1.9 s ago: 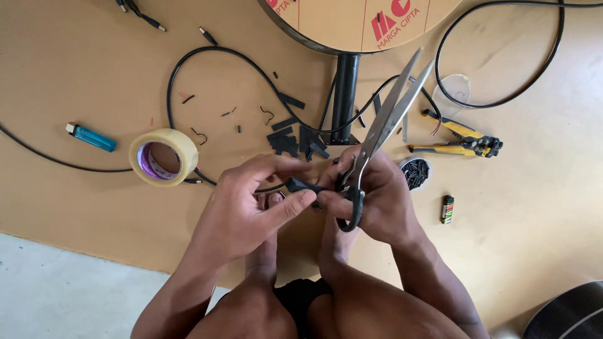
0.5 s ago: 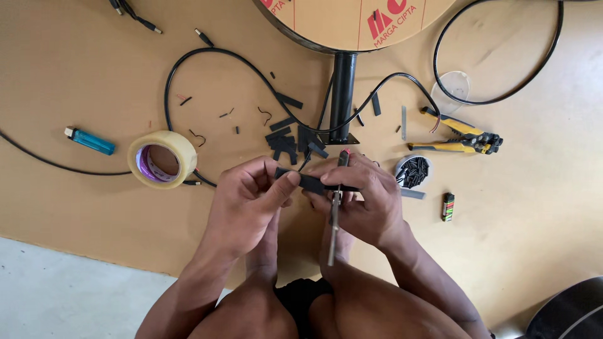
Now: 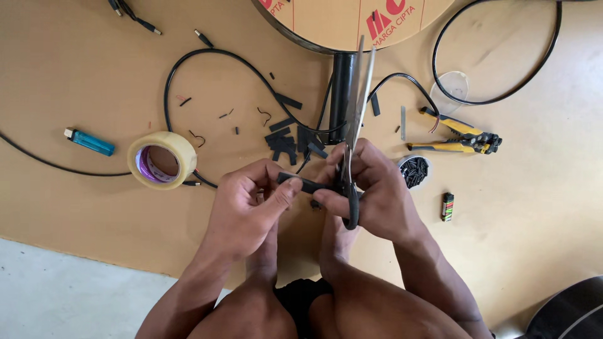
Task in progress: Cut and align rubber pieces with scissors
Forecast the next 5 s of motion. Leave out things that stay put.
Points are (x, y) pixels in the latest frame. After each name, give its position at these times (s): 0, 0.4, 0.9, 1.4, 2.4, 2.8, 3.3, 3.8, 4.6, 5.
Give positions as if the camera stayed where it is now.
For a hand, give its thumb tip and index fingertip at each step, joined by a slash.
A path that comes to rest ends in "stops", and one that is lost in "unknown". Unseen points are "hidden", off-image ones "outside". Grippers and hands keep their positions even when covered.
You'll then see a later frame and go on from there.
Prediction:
large scissors with black handles: (351, 146) (324, 162) (326, 154) (314, 161) (330, 202) (322, 195) (321, 194) (319, 184) (359, 149) (375, 142)
long black rubber strip: (330, 190) (357, 195) (361, 194) (358, 192) (398, 86) (415, 108) (393, 112) (285, 97) stops
stack of short black rubber pieces: (296, 182) (294, 196) (292, 194) (294, 198) (280, 177) (282, 193) (281, 190) (280, 185) (316, 191) (319, 190)
left hand: (296, 184)/(290, 194) (313, 204)/(312, 194) (306, 196)/(310, 194) (312, 196)/(317, 192) (287, 182)/(286, 173) (300, 188)/(302, 185) (296, 186)/(298, 183) (293, 179)/(294, 178) (319, 193)/(321, 188) (266, 127)/(254, 116)
right hand: (318, 198)/(329, 161) (318, 204)/(318, 171) (320, 199)/(319, 165) (323, 196)/(319, 161) (354, 264)/(329, 219) (337, 253)/(324, 212) (323, 241)/(323, 212) (321, 229)/(322, 206) (328, 196)/(341, 164) (340, 184)/(354, 154)

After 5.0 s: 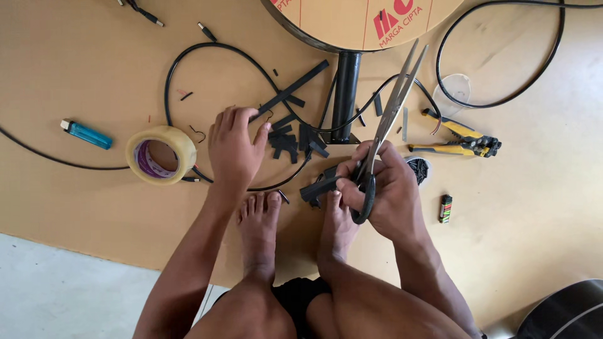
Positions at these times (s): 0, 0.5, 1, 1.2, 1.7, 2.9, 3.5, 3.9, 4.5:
large scissors with black handles: (376, 142) (371, 143) (382, 141) (385, 138) (391, 134) (394, 136) (393, 136) (393, 137) (399, 144)
long black rubber strip: (283, 94) (281, 90) (306, 116) (327, 157) (353, 127) (345, 136) (342, 136) (344, 132) (352, 129)
stack of short black rubber pieces: (318, 189) (316, 193) (317, 186) (314, 179) (318, 182) (316, 186) (316, 186) (315, 187) (310, 177)
left hand: (266, 124)/(254, 112) (254, 117)/(251, 116) (269, 151)/(284, 132) (291, 175)/(305, 156) (294, 187)/(314, 161) (299, 213)/(310, 178) (299, 212)/(311, 177) (304, 212)/(311, 175) (300, 190)/(298, 167)
right hand: (340, 184)/(355, 154) (336, 188)/(350, 158) (340, 181)/(357, 154) (336, 176)/(356, 148) (337, 172)/(360, 146) (337, 174)/(361, 150) stops

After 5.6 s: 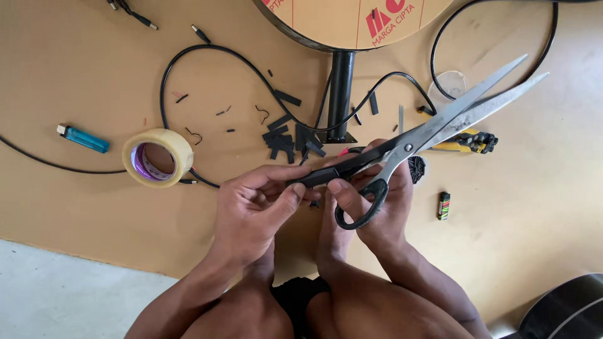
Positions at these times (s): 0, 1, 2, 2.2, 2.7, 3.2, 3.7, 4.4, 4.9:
large scissors with black handles: (408, 148) (397, 153) (393, 154) (397, 158) (392, 144) (422, 138) (417, 157) (387, 148) (365, 146)
long black rubber strip: (386, 148) (407, 143) (406, 127) (409, 136) (399, 133) (397, 141) (415, 147) (397, 133) (378, 127)
stack of short black rubber pieces: (314, 178) (322, 177) (313, 181) (315, 185) (318, 182) (321, 182) (314, 188) (308, 195) (313, 189)
left hand: (304, 188)/(308, 169) (316, 183)/(310, 172) (315, 176)/(311, 173) (314, 180)/(313, 181) (320, 180)/(313, 175) (317, 198)/(318, 169) (322, 195)/(326, 171) (317, 201)/(315, 193) (311, 204)/(317, 209)
right hand: (334, 186)/(365, 153) (327, 182)/(354, 162) (325, 188)/(342, 161) (326, 191)/(341, 166) (328, 180)/(352, 154) (348, 174)/(375, 148) (339, 185)/(373, 160) (326, 188)/(347, 166) (322, 198)/(342, 163)

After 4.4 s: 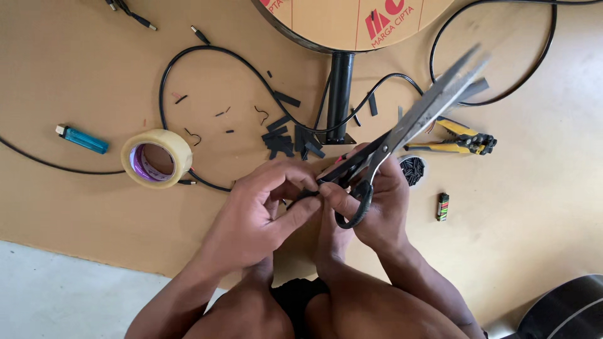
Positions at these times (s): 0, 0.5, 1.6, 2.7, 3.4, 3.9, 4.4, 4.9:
large scissors with black handles: (385, 149) (364, 146) (386, 211) (339, 197) (370, 149) (379, 141) (399, 131) (399, 134)
long black rubber strip: (396, 134) (376, 127) (380, 115) (378, 122) (258, 98) (258, 98) (260, 99) (271, 90)
stack of short black rubber pieces: (307, 195) (312, 189) (304, 185) (310, 190) (321, 194) (318, 190) (332, 182) (333, 183)
left hand: (316, 201)/(314, 193) (310, 204)/(315, 209) (299, 197)/(291, 191) (306, 200)/(296, 197) (314, 205)/(293, 213) (283, 179)/(292, 170) (283, 125)/(265, 131) (266, 124)/(264, 122)
right hand: (325, 188)/(346, 166) (320, 198)/(341, 163) (410, 268)/(389, 233) (348, 242)/(334, 213) (333, 206)/(348, 170) (337, 186)/(355, 156) (351, 179)/(371, 150) (352, 180)/(374, 152)

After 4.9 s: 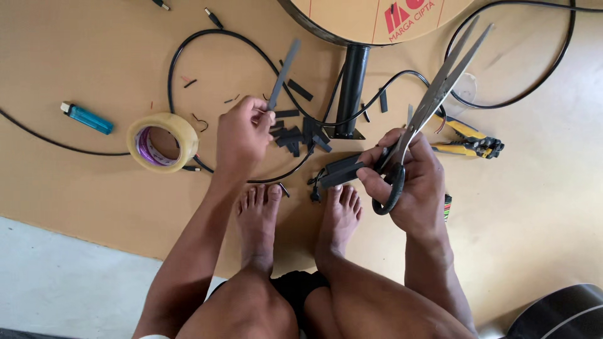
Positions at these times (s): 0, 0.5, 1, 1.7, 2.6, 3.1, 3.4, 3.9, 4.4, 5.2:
large scissors with black handles: (411, 130) (424, 133) (436, 135) (441, 144) (442, 177) (443, 174) (449, 167) (443, 171) (429, 178) (417, 156)
long black rubber strip: (282, 78) (377, 137) (383, 137) (378, 132) (407, 143) (412, 147) (412, 144) (414, 145) (392, 169) (376, 157)
stack of short black rubber pieces: (340, 176) (345, 173) (343, 171) (341, 174) (338, 171) (342, 169) (338, 170) (340, 169) (346, 168) (329, 182)
left hand: (274, 113)/(272, 111) (312, 167)/(328, 144) (319, 177)/(332, 153) (309, 185)/(330, 165) (319, 182)/(321, 166) (324, 179)/(322, 162) (340, 182)/(341, 156) (332, 168)/(331, 150) (336, 171)/(342, 154) (329, 191)/(336, 175)
right hand: (359, 174)/(383, 147) (357, 163)/(389, 139) (364, 164)/(396, 140) (365, 166)/(404, 145) (338, 185)/(397, 157) (350, 186)/(402, 167) (355, 178)/(405, 164) (352, 180)/(402, 166) (345, 184)/(385, 166) (341, 189)/(375, 161)

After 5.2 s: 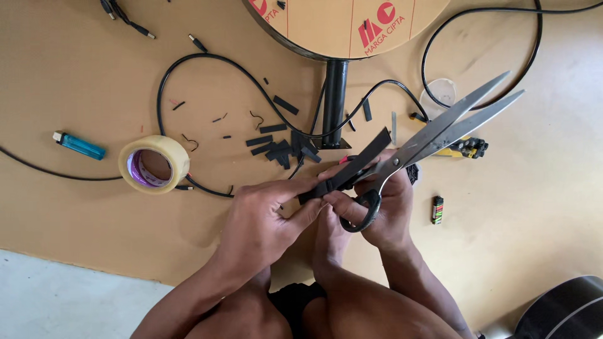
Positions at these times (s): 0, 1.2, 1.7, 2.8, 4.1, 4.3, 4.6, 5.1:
large scissors with black handles: (397, 161) (414, 137) (392, 150) (364, 205) (330, 203) (328, 200) (325, 198) (332, 191)
long black rubber strip: (356, 165) (388, 158) (373, 174) (326, 137) (361, 161) (359, 158) (350, 156) (292, 86)
stack of short black rubber pieces: (316, 192) (324, 191) (311, 184) (280, 176) (306, 193) (303, 193) (298, 191) (302, 187)
left hand: (317, 201)/(323, 184) (315, 211)/(323, 189) (312, 189)/(313, 179) (280, 178)/(282, 174) (303, 197)/(305, 196) (303, 196)/(305, 197) (297, 193)/(302, 192) (301, 189)/(304, 192)
right hand: (328, 198)/(358, 169) (348, 178)/(372, 155) (325, 191)/(356, 162) (376, 257)/(350, 200) (348, 261)/(326, 220) (339, 254)/(322, 215) (330, 244)/(319, 210) (333, 231)/(324, 199)

